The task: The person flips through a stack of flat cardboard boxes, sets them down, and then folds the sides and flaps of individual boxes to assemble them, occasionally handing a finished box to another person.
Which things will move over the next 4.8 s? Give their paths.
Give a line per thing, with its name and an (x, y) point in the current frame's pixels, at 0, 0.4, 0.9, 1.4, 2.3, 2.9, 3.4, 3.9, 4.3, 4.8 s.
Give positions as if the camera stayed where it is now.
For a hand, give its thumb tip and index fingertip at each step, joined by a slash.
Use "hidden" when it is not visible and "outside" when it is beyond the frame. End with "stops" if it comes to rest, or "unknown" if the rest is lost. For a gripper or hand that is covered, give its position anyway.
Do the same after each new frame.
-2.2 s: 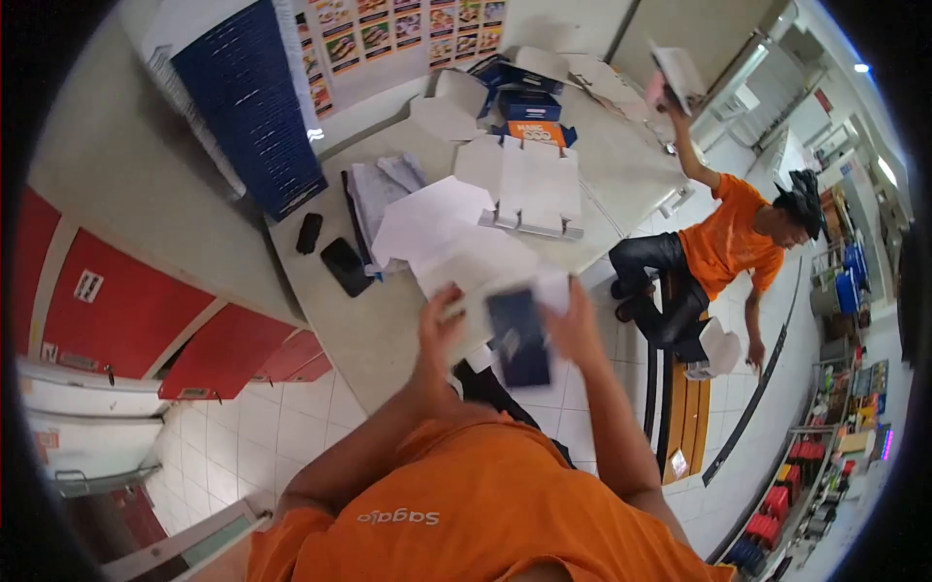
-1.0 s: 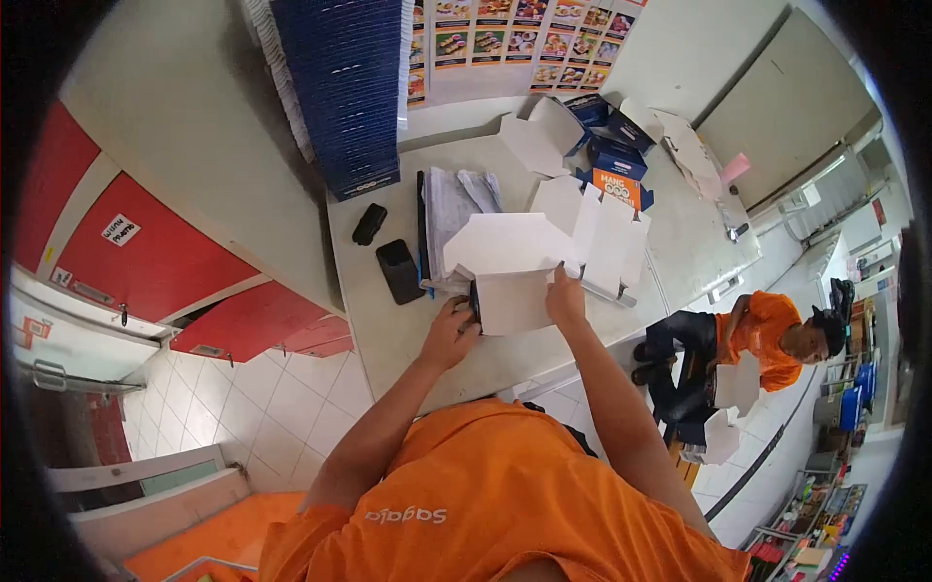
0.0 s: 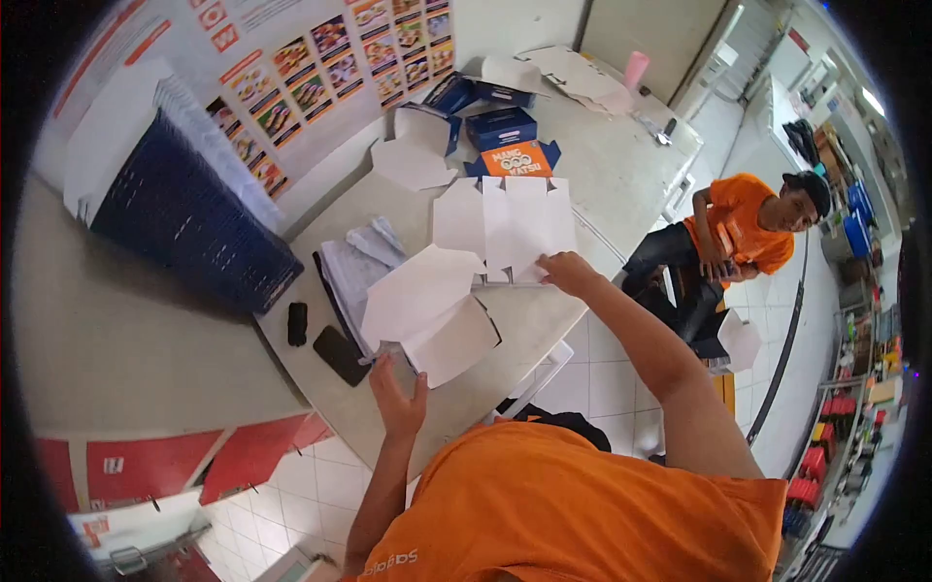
blue and white cardboard box: (507, 228) (508, 215) (610, 399) (505, 377) (671, 479) (696, 497) (755, 505) (732, 467) (708, 454) (641, 462)
left hand: (423, 373)/(396, 355) (428, 356)/(403, 334) (575, 366)/(560, 356) (480, 371)/(476, 353) (633, 469)/(652, 459) (706, 496)/(705, 490) (705, 519)/(725, 502) (739, 464)/(735, 455) (698, 452)/(706, 443) (611, 450)/(628, 416)
right hand: (543, 279)/(544, 263) (570, 204)/(566, 200) (652, 409)/(662, 406) (556, 408)/(580, 390) (712, 499)/(739, 495) (716, 497)/(716, 492) (759, 534)/(759, 527) (728, 493)/(756, 491) (705, 470)/(738, 465) (632, 476)/(638, 450)

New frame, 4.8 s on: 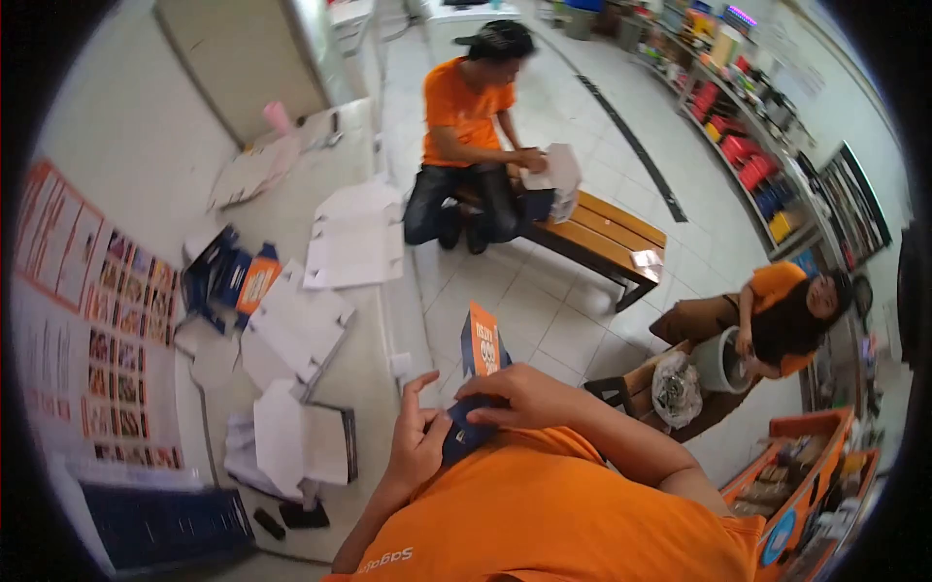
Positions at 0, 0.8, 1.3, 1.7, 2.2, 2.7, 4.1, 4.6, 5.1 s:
stack of nested blue cardboard boxes: (306, 441) (306, 441) (306, 441) (343, 448) (324, 435) (322, 437) (299, 478) (296, 472) (313, 463)
blue and white cardboard box: (478, 393) (338, 403) (281, 393) (306, 424) (308, 427) (313, 430) (300, 459) (299, 455) (313, 444)
left hand: (445, 410)/(431, 373) (346, 465)/(316, 448) (321, 479)/(299, 480) (336, 481)/(309, 476) (334, 479)/(326, 475) (333, 476)/(299, 471) (281, 503)/(290, 486) (278, 497)/(286, 475) (304, 500)/(315, 477)
right hand: (475, 414)/(458, 390) (354, 377)/(350, 365) (298, 408)/(290, 383) (315, 407)/(307, 392) (314, 397)/(310, 388) (314, 399)/(314, 391) (337, 509)/(314, 492) (324, 486)/(315, 484) (346, 492)/(336, 497)

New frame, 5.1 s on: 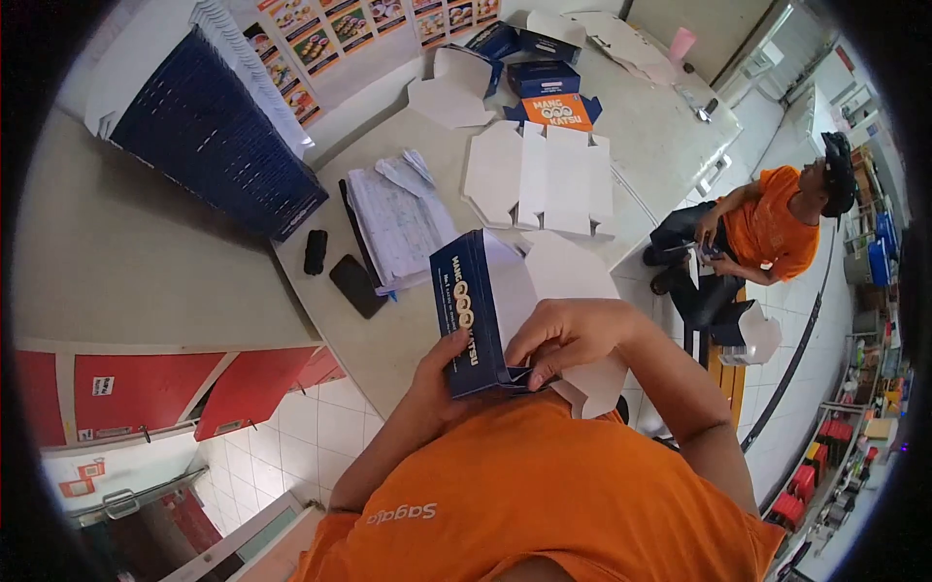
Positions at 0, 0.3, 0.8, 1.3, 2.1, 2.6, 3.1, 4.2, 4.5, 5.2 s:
stack of nested blue cardboard boxes: (502, 308) (511, 312) (502, 312) (491, 301) (502, 343) (471, 307) (474, 311) hidden hidden hidden
blue and white cardboard box: (517, 294) (525, 298) (517, 301) (506, 286) (509, 316) (468, 295) (475, 306) hidden hidden hidden
blue and white cardboard box: (542, 178) (542, 178) (542, 178) (542, 178) (542, 178) (542, 178) (554, 177) (557, 178) (562, 179) (661, 169)
left hand: (459, 328)/(485, 318) (458, 324)/(484, 316) (454, 326)/(482, 316) (475, 344)/(443, 292) (538, 404)/(499, 346) (423, 346)/(392, 339) (563, 235)/(574, 205) (562, 198)/(559, 200) (576, 190)/(585, 183) (673, 166)/(669, 150)
right hand: (530, 384)/(507, 371) (533, 387)/(510, 376) (527, 381)/(519, 364) (545, 380)/(529, 362) (529, 318)/(517, 346) (512, 332)/(498, 322) (688, 329)/(690, 315) (625, 517)/(633, 507) (596, 529)/(600, 524) (619, 532)/(626, 532)

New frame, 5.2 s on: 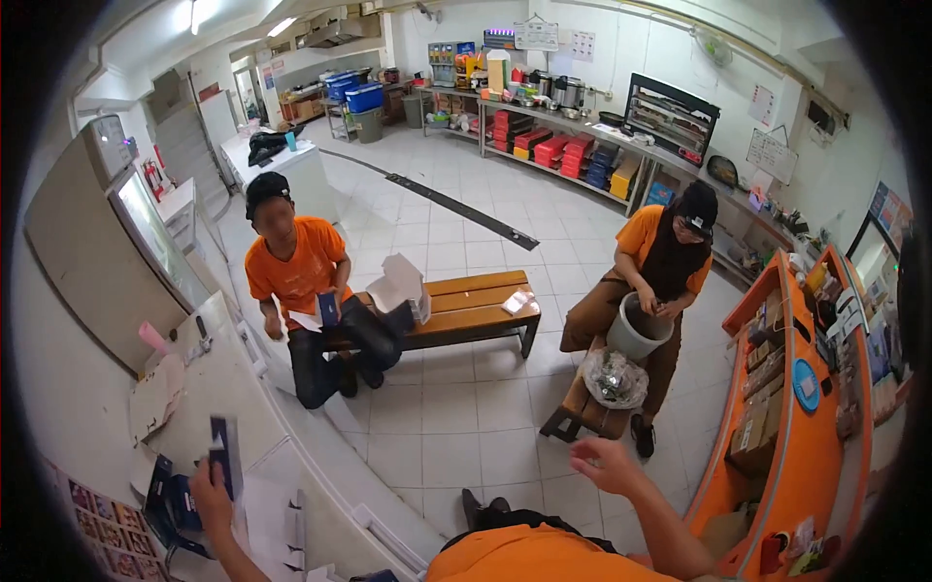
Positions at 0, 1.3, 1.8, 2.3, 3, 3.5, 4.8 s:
blue and white cardboard box: (226, 458) (511, 428) (515, 535) (524, 525) (533, 489) (566, 482) (563, 534)
left hand: (216, 461)/(207, 455) (525, 455)/(535, 450) (524, 535)/(525, 526) (517, 535)/(515, 529) (521, 464)/(523, 459) (546, 475)/(557, 475) (555, 535)/(551, 492)
right hand: (572, 460)/(574, 446) (533, 466)/(544, 462) (550, 537)/(551, 523) (538, 524)/(542, 507) (566, 516)/(573, 486) (561, 514)/(565, 484) (568, 547)/(570, 522)

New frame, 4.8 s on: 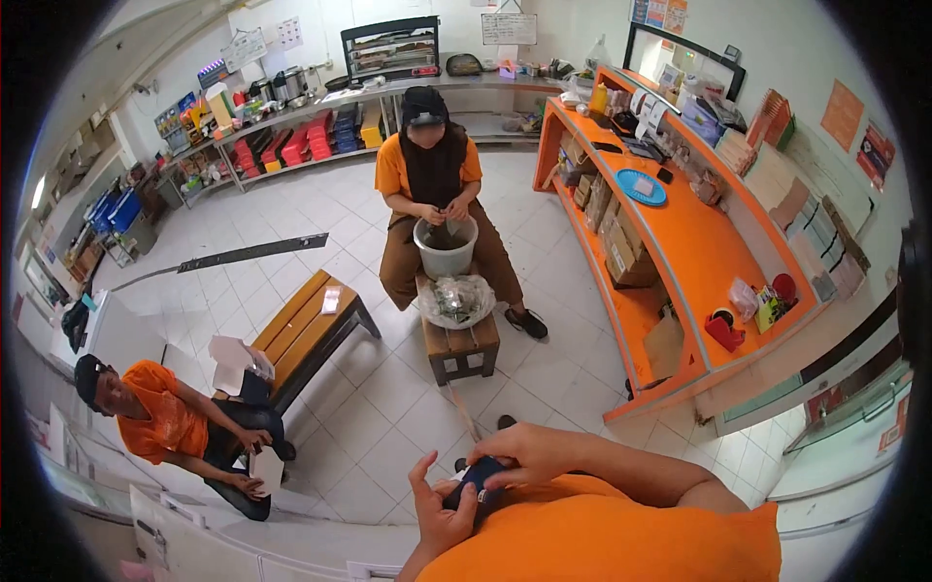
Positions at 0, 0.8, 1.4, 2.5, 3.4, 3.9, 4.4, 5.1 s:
blue and white cardboard box: (478, 477) (443, 407) (445, 408) (463, 400) (491, 458) (491, 467) (481, 476) (471, 377)
left hand: (471, 484)/(432, 452) (384, 455)/(387, 426) (433, 451)/(407, 421) (489, 488)/(458, 447) (499, 503)/(486, 446) (442, 456)/(420, 435) (444, 450)/(443, 450) (429, 383)/(426, 382)
right hand: (491, 486)/(474, 464) (483, 443)/(483, 376) (504, 417)/(493, 388) (527, 373)/(505, 371) (477, 438)/(467, 421) (494, 432)/(489, 429) (492, 432)/(496, 434) (494, 359)/(491, 350)

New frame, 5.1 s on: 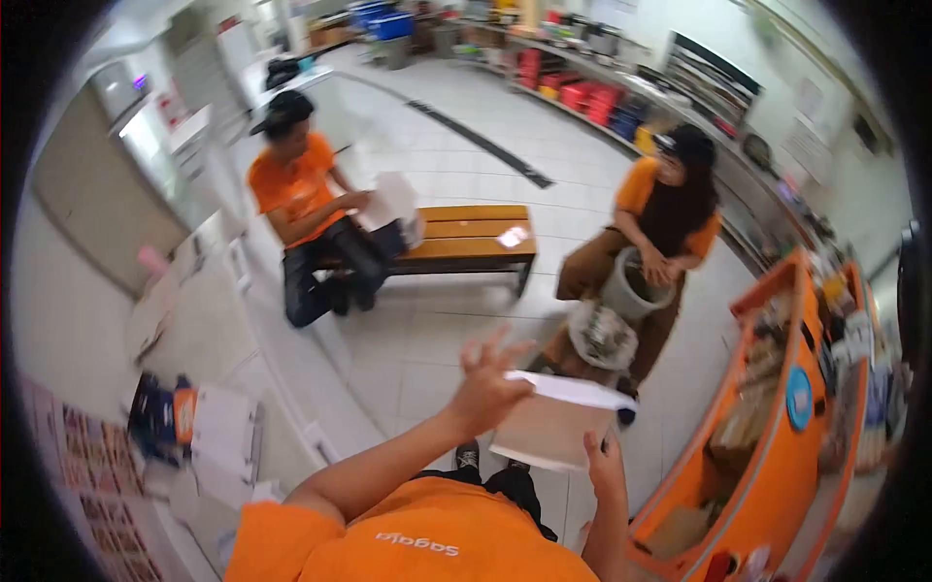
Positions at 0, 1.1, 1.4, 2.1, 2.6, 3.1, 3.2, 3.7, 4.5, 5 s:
stack of nested blue cardboard boxes: hidden (309, 525) (308, 527) (268, 511) (291, 500) (286, 499) (288, 498) (297, 498) (313, 491) (345, 482)
blue and white cardboard box: hidden (301, 524) (298, 526) (262, 509) hidden hidden hidden hidden hidden hidden
blue and white cardboard box: (558, 419) (535, 374) (586, 347) (278, 459) (274, 490) (271, 491) (274, 490) (277, 486) (309, 467) (350, 466)
left hand: (527, 392)/(526, 389) (304, 551)/(302, 561) (345, 552)/(334, 546) (306, 531)/(285, 528) (310, 535)/(287, 528) (307, 537)/(284, 528) (308, 538)/(293, 526) (308, 536)/(278, 526) (273, 500)/(263, 473) (326, 491)/(320, 480)
right hand: (587, 424)/(591, 413) (502, 374)/(487, 388) (532, 338)/(499, 335) (290, 464)/(292, 444) (289, 463)/(280, 449) (288, 452)/(283, 447) (289, 453)/(285, 447) (299, 451)/(299, 443) (353, 527)/(336, 504) (387, 541)/(372, 499)

